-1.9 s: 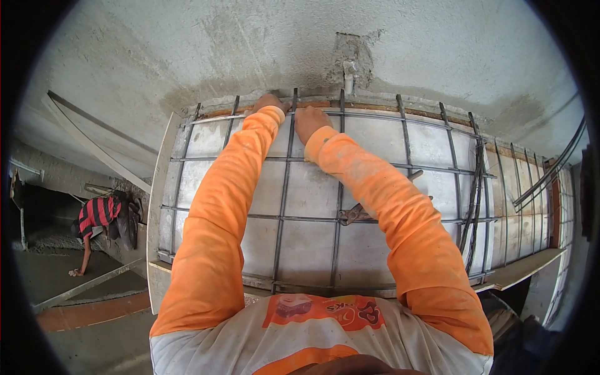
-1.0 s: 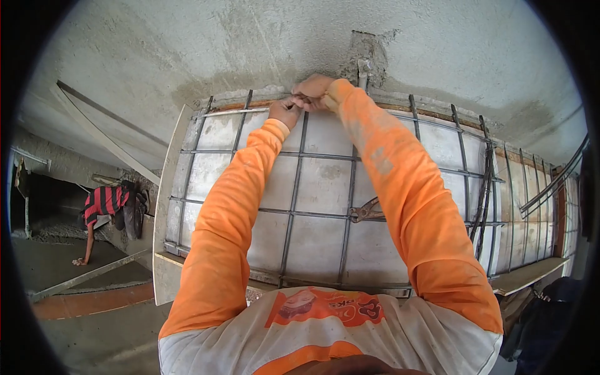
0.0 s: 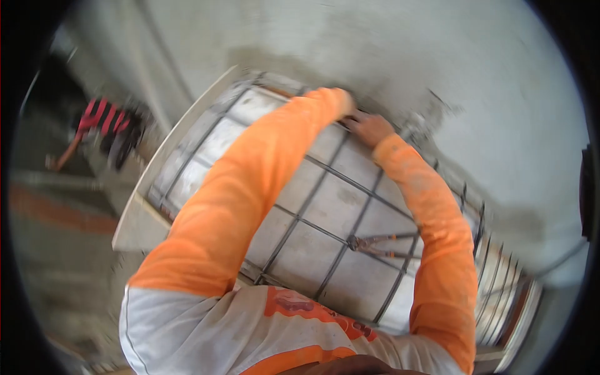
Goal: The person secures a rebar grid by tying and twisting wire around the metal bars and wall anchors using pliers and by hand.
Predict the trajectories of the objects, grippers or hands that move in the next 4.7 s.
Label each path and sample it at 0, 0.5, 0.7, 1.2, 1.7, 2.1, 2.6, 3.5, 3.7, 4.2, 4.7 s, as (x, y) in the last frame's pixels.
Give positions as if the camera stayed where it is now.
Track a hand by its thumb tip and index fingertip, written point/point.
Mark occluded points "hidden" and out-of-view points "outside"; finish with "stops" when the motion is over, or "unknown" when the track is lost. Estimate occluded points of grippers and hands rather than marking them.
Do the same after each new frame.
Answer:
rusty pincer pliers with orange bands: (373, 245) (373, 245) (373, 245) (373, 245) (382, 246) (348, 218) (311, 115) (368, 104) stops
thin tie wire piece: (352, 116) hidden hidden hidden (332, 125) (332, 125) hidden hidden hidden (351, 131) (350, 127)
left hand: (341, 122)/(338, 118) (355, 114)/(346, 110) (357, 115)/(347, 107) (281, 159)/(278, 146) (257, 217)/(269, 208) (348, 188)/(355, 161) (314, 57)/(320, 71) (382, 93)/(376, 93) (385, 95)/(378, 93) (387, 96)/(385, 91) (383, 93)/(379, 92)
right hand: (355, 126)/(345, 119) (348, 129)/(344, 123) (340, 120)/(339, 108) (350, 117)/(358, 117) (395, 256)/(400, 241) (387, 212)/(380, 196) (376, 73)/(403, 60) (404, 87)/(416, 79) (403, 87)/(415, 80) (400, 74)/(402, 79) (410, 85)/(413, 87)

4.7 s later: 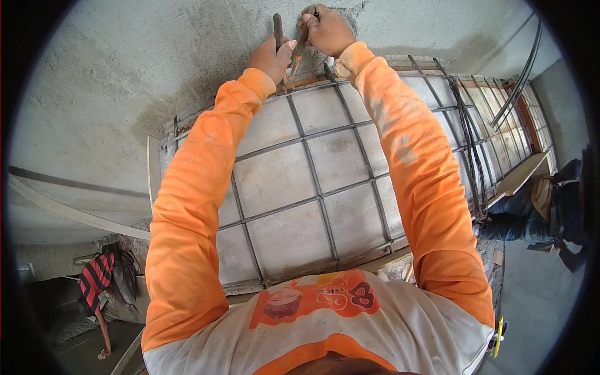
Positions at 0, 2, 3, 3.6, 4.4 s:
rusty pincer pliers with orange bands: (292, 56) hidden (326, 62) (300, 53) (291, 58)
left hand: (294, 42)/(288, 44) (297, 46)/(292, 34) (332, 77)/(316, 64) (310, 65)/(304, 54) (304, 67)/(303, 51)
right hand: (310, 17)/(312, 16) (262, 38)/(284, 14) (330, 28)/(350, 33) (280, 38)/(293, 21) (276, 36)/(290, 28)

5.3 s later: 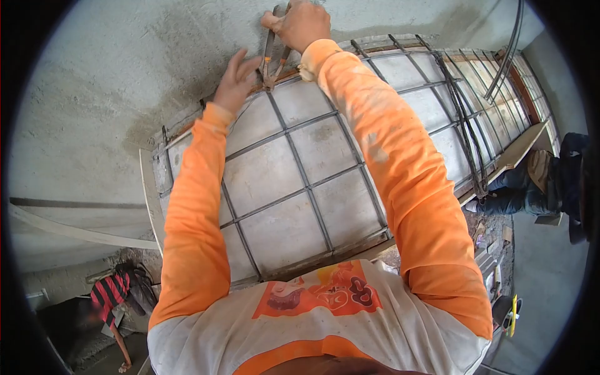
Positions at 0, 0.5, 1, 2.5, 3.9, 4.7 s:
rusty pincer pliers with orange bands: (274, 54) (270, 53) (245, 22) (253, 48) (256, 54) hidden
left hand: (253, 80)/(255, 54) (230, 78)/(247, 70) (269, 34)/(254, 32) (285, 49)/(272, 39) (279, 53)/(276, 46) (274, 52)/(268, 49)
right hand: (267, 18)/(284, 18) (259, 17)/(283, 9) (236, 30)/(258, 14) (224, 31)/(262, 21) (211, 20)/(231, 29) (230, 11)/(247, 13)

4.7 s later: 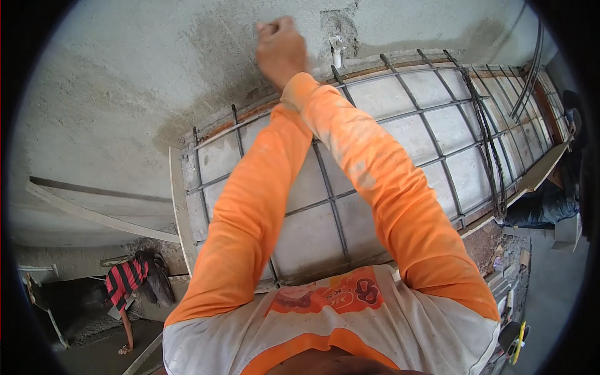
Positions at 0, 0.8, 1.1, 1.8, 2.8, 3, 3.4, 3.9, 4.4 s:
rusty pincer pliers with orange bands: hidden hidden (292, 58) (290, 141) (317, 238) (336, 258) (345, 107) (357, 137) (372, 129)
left hand: (305, 64)/(299, 61) (302, 61)/(297, 59) (312, 72)/(307, 74) (296, 140)/(303, 165) (249, 290)/(255, 287) (204, 328)/(208, 319) (222, 338)/(222, 328) (206, 318)/(210, 307) (204, 234)/(209, 225)
right hand: (261, 23)/(278, 26) (252, 25)/(270, 28) (257, 25)/(257, 36) (317, 51)/(326, 68) (352, 254)/(328, 256) (363, 267)/(337, 277) (394, 173)/(392, 165) (358, 189)/(356, 174) (255, 262)/(253, 255)

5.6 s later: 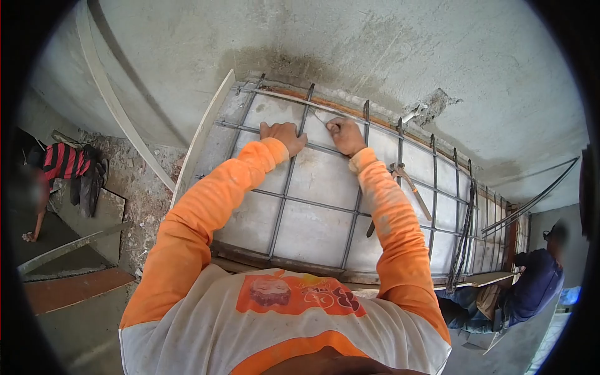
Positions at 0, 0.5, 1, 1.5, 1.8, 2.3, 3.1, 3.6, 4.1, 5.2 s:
rusty pincer pliers with orange bands: (401, 183) (401, 183) (401, 183) (401, 183) (401, 183) (401, 183) (401, 183) (401, 183) (397, 186) (319, 75)
thin tie wire piece: (320, 118) (312, 110) (310, 103) (315, 101) (313, 98) (313, 96) (310, 86) (309, 94) (301, 104) hidden
left hand: (304, 138)/(291, 141) (303, 137)/(292, 140) (299, 90)/(289, 90) (311, 89)/(301, 91) (308, 99)/(308, 95) (308, 95)/(305, 96) (305, 81)/(305, 82) (279, 122)/(278, 118) (316, 167)/(319, 163) (324, 57)/(317, 64)
right hand: (333, 125)/(331, 125) (316, 121)/(317, 118) (314, 117)/(316, 114) (319, 115)/(320, 115) (319, 96)/(321, 96) (319, 89)/(322, 82) (314, 99)/(314, 96) (312, 93)/(320, 95) (414, 202)/(422, 191) (342, 66)/(343, 60)

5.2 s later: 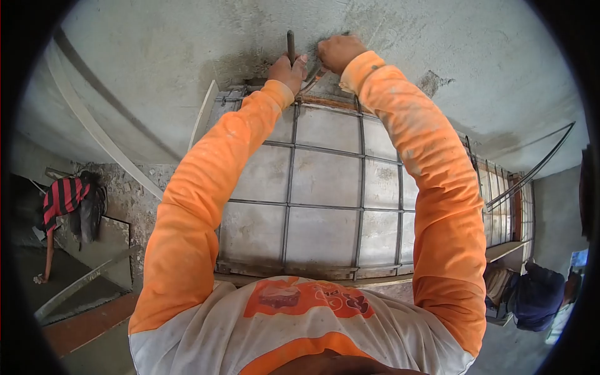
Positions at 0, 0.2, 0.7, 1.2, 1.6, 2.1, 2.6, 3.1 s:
rusty pincer pliers with orange bands: (305, 73) (312, 66) (320, 63) (325, 59) (335, 49) (316, 67) (318, 78) (362, 82)
left hand: (307, 55)/(301, 62) (317, 59)/(316, 56) (324, 60)/(322, 60) (329, 68)/(329, 58) (338, 71)/(331, 52) (314, 77)/(320, 65) (323, 59)/(325, 55) (358, 91)/(353, 85)
right hand: (328, 61)/(328, 54) (323, 57)/(322, 52) (334, 58)/(330, 51) (337, 56)/(332, 51) (336, 58)/(331, 43) (296, 29)/(295, 33) (291, 37)/(321, 32) (362, 63)/(375, 62)

